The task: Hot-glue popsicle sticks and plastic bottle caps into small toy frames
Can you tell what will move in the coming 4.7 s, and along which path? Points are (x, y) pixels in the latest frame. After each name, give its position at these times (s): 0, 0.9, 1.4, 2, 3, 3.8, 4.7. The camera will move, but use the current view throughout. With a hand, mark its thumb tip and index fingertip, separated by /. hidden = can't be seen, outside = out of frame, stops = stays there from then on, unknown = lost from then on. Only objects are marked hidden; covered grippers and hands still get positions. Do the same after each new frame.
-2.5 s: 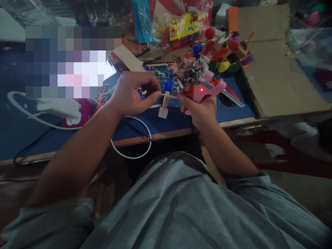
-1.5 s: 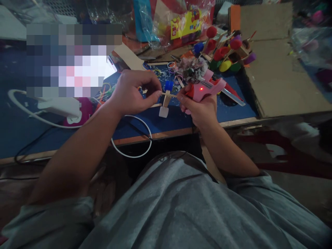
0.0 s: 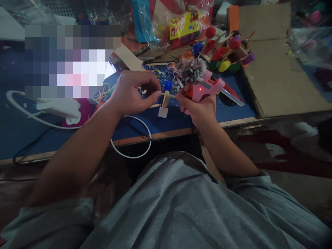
pink hot glue gun: (202, 89) (211, 85) (210, 85) (208, 85) (204, 88) (204, 91) (203, 92)
popsicle stick frame with blue and white caps: (165, 100) (166, 100) (165, 92) (163, 93) (158, 92) (154, 104) (155, 103)
left hand: (161, 94)/(158, 95) (166, 106)/(163, 102) (169, 94)/(156, 90) (166, 95)/(156, 90) (159, 85)/(154, 88) (151, 86)/(153, 84) (146, 105)/(148, 101)
right hand: (172, 94)/(185, 91) (187, 83)/(192, 87) (185, 83)/(191, 87) (183, 85)/(190, 87) (183, 92)/(184, 91) (184, 95)/(185, 92) (184, 96)/(185, 93)

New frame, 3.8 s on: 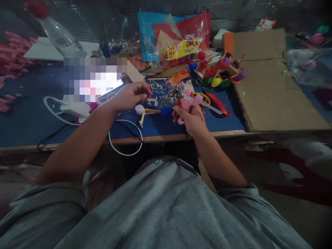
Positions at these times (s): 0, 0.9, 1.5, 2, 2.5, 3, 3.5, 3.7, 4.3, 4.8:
popsicle stick frame with blue and white caps: (150, 112) (151, 111) (150, 105) (149, 106) (140, 109) stops
left hand: (148, 97)/(150, 96) (142, 112)/(145, 109) (138, 105)/(142, 101) (141, 109)/(139, 105) (132, 110)/(129, 102) (133, 106)/(128, 97) (134, 107)/(129, 99) (134, 108)/(127, 93) (132, 112)/(128, 94) (132, 112)/(131, 98)

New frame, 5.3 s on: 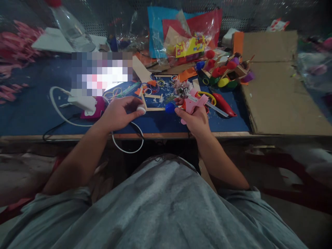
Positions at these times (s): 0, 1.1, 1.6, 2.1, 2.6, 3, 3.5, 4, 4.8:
pink hot glue gun: (193, 103) (196, 104) (182, 100) (191, 91) (254, 46) (275, 41) (200, 80) (196, 95) (186, 104)
popsicle stick frame with blue and white caps: (153, 109) (158, 112) (158, 129) (153, 128) (142, 134) (128, 133) (144, 110) (155, 115) (155, 118)
left hand: (146, 112)/(143, 107) (154, 118)/(148, 110) (148, 129)/(146, 122) (143, 130)/(141, 122) (134, 136)/(132, 126) (123, 136)/(122, 127) (138, 112)/(133, 106) (145, 118)/(143, 113) (147, 120)/(144, 114)
right hand: (173, 108)/(179, 105) (179, 104)/(181, 105) (165, 105)/(166, 105) (177, 86)/(176, 94) (228, 43)/(229, 51) (251, 43)/(256, 39) (185, 78)/(187, 87) (179, 99)/(184, 99) (166, 119)/(172, 107)

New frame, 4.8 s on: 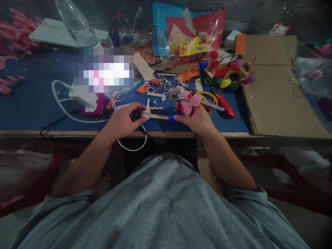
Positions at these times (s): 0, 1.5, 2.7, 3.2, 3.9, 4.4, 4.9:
pink hot glue gun: (189, 103) (199, 98) (199, 93) stops
left hand: (149, 118)/(146, 112) (158, 132)/(157, 132) (239, 189)/(234, 189) (219, 162)/(235, 160) (240, 192)/(235, 190) (232, 190)/(224, 188) (220, 178)/(210, 177)
right hand: (169, 118)/(175, 106) (183, 100)/(186, 97) (183, 96)/(184, 93) (185, 95)/(185, 93) (184, 95)/(183, 92) (183, 95)/(184, 92) (183, 96)/(181, 91)

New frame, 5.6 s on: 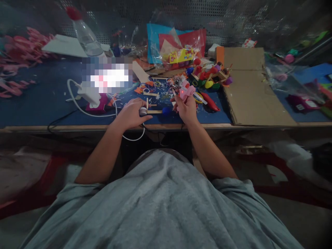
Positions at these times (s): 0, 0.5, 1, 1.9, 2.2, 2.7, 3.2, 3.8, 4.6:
popsicle stick frame with blue and white caps: (154, 111) (153, 110) (153, 110) (158, 106) (159, 105) (159, 105) (157, 104) (159, 103) (155, 104)
left hand: (150, 116)/(148, 110) (149, 114)/(147, 112) (150, 113)/(147, 110) (156, 110)/(153, 107) (156, 110)/(152, 106) (158, 112)/(151, 106) (155, 109)/(151, 103) (150, 108)/(150, 102) (150, 109)/(151, 104)

